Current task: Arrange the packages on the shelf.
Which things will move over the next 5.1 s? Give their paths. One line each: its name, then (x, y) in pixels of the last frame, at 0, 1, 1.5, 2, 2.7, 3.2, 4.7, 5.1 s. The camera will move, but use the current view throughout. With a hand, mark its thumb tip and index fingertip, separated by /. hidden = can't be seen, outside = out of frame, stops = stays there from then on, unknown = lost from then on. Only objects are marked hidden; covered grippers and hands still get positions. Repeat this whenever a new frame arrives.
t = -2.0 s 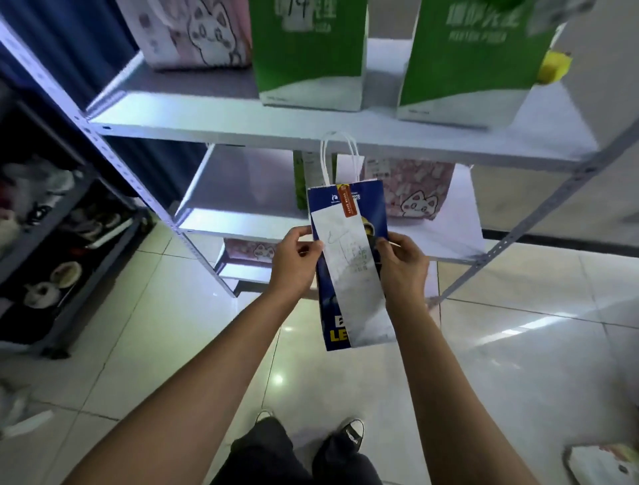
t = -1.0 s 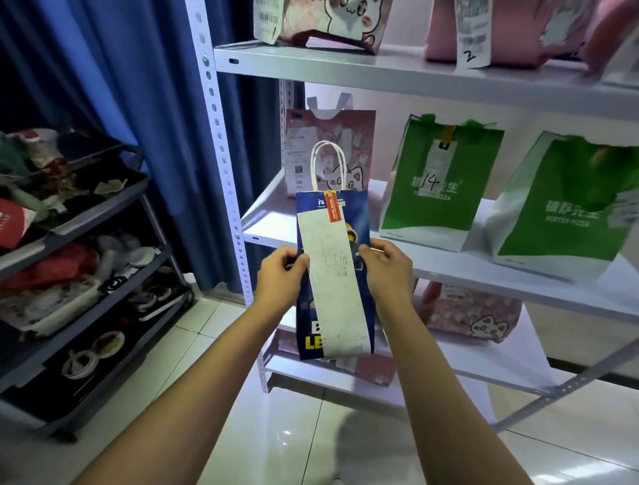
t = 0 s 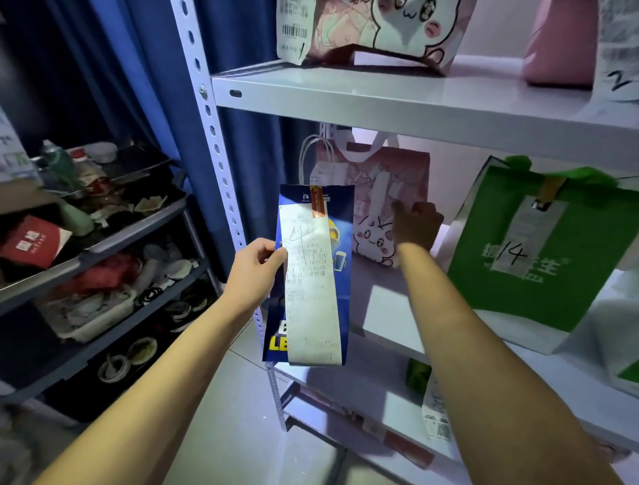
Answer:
blue paper bag with long receipt: (312, 272) (278, 279) (307, 250) (350, 223) (358, 196) (355, 205) stops
pink cat bag with receipt 046: (377, 200) (360, 286) (436, 401) (427, 468) (398, 408) (383, 379) outside outside
left hand: (282, 249)/(284, 257) (256, 248)/(258, 258) (282, 227)/(280, 234) (321, 205)/(324, 199) (331, 192)/(336, 191) (317, 203)/(320, 203) (434, 404)/(450, 411) outside
right hand: (399, 200)/(411, 205) (405, 260)/(406, 259) (578, 411)/(570, 414) (603, 482)/(595, 466) (522, 416)/(517, 401) (499, 383)/(491, 373) outside outside

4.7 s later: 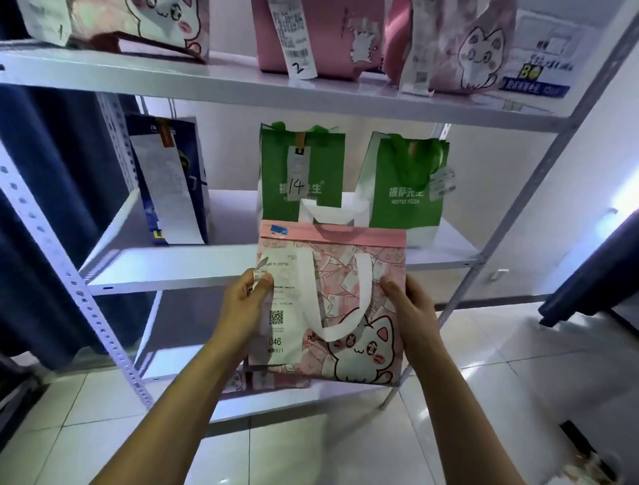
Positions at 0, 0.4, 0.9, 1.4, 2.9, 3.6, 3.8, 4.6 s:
pink cat bag with receipt 046: (332, 302) (371, 345) (290, 383) (223, 351) (202, 302) (196, 317) stops
left hand: (273, 277)/(282, 275) (304, 330)/(316, 329) (226, 386)/(237, 384) (172, 348)/(180, 353) (167, 359)/(160, 340) (195, 336)/(202, 320) (216, 313)/(227, 300) (331, 247)/(343, 239)
right hand: (388, 281)/(383, 276) (406, 315)/(400, 311) (328, 351)/(318, 345) (269, 347)/(262, 350) (236, 333)/(237, 324) (265, 329)/(262, 316) (280, 312)/(280, 299) (384, 258)/(379, 247)

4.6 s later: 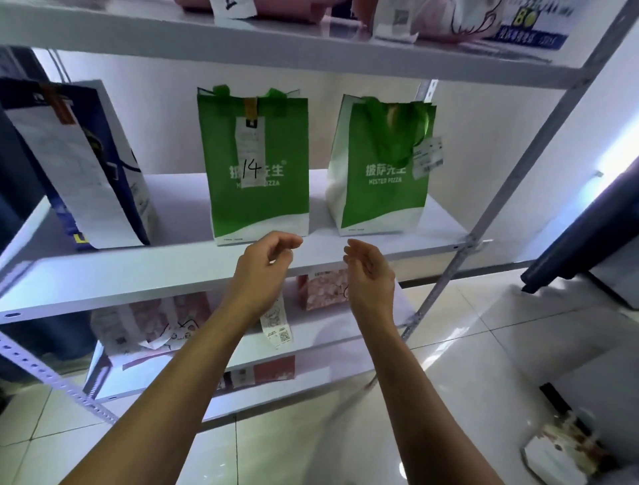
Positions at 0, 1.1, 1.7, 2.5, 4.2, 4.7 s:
green Mister Pizza bag with barcode label: (382, 165) (367, 169) (387, 201) (381, 358) (335, 326) (326, 338)
left hand: (291, 249)/(306, 238) (353, 203)/(351, 189) (365, 241)/(368, 226) (345, 418)/(351, 404) (310, 365)/(310, 355) unknown
right hand: (359, 257)/(353, 242) (425, 191)/(415, 187) (458, 222)/(455, 218) (441, 388)/(433, 386) (352, 349)/(347, 345) unknown

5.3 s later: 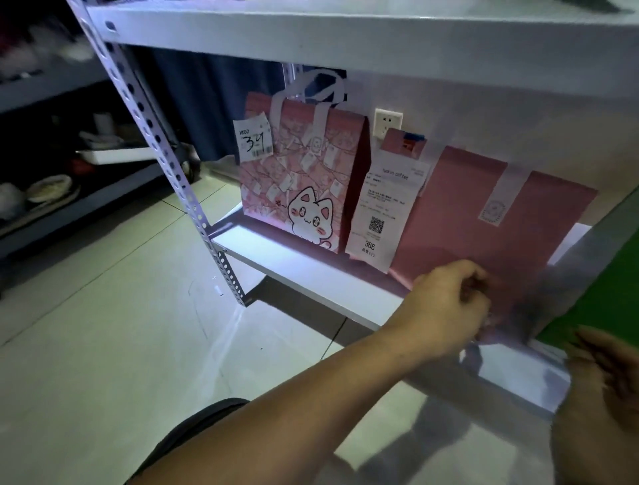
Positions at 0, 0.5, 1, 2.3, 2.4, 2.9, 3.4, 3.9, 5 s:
pink cat bag with handwritten 39 label: (300, 172) (300, 172) (302, 167) outside hidden hidden hidden hidden hidden

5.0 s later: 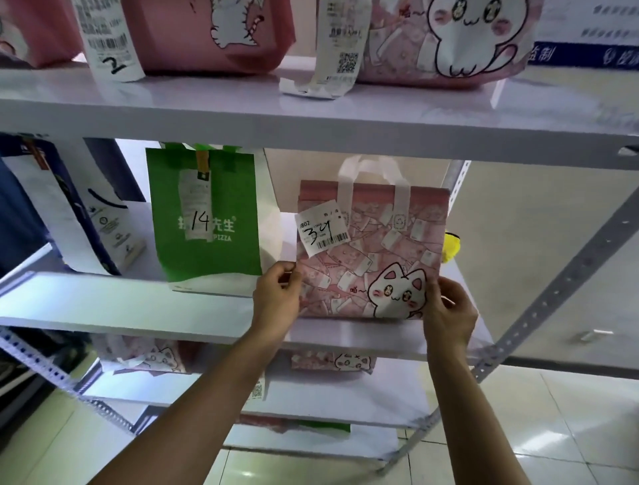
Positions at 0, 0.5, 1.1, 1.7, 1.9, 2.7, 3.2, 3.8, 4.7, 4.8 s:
pink cat bag with handwritten 39 label: (369, 250) (374, 228) (376, 224) (376, 224) (376, 224) hidden hidden hidden hidden hidden
pink cat bag with J8022 label: (332, 362) (332, 362) (332, 362) (332, 362) (332, 362) (332, 362) (332, 337) (314, 366) hidden hidden
left hand: (299, 269)/(304, 269) (316, 264)/(314, 249) (288, 289)/(295, 274) (169, 373)/(185, 368) (159, 406)/(174, 401) (265, 401)/(276, 390) (296, 364)/(296, 346) (278, 364)/(284, 361) unknown
right hand: (433, 276)/(429, 278) (424, 271)/(426, 256) (411, 286)/(409, 270) (274, 371)/(265, 359) (249, 411)/(240, 403) (325, 398)/(318, 389) (363, 362)/(382, 352) (363, 377)/(358, 375) unknown

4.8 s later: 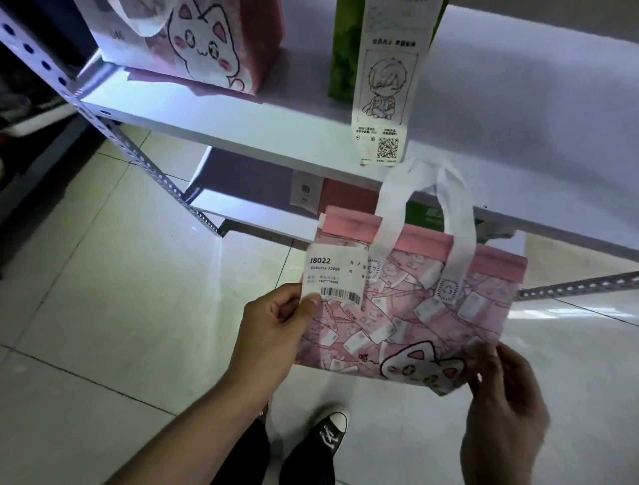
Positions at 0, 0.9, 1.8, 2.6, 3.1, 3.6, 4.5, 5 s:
pink cat bag with J8022 label: hidden (285, 289) (250, 253) hidden hidden (250, 192) stops
plain pink bag with receipt 366: (334, 195) (334, 195) (334, 195) hidden hidden hidden (340, 343) outside

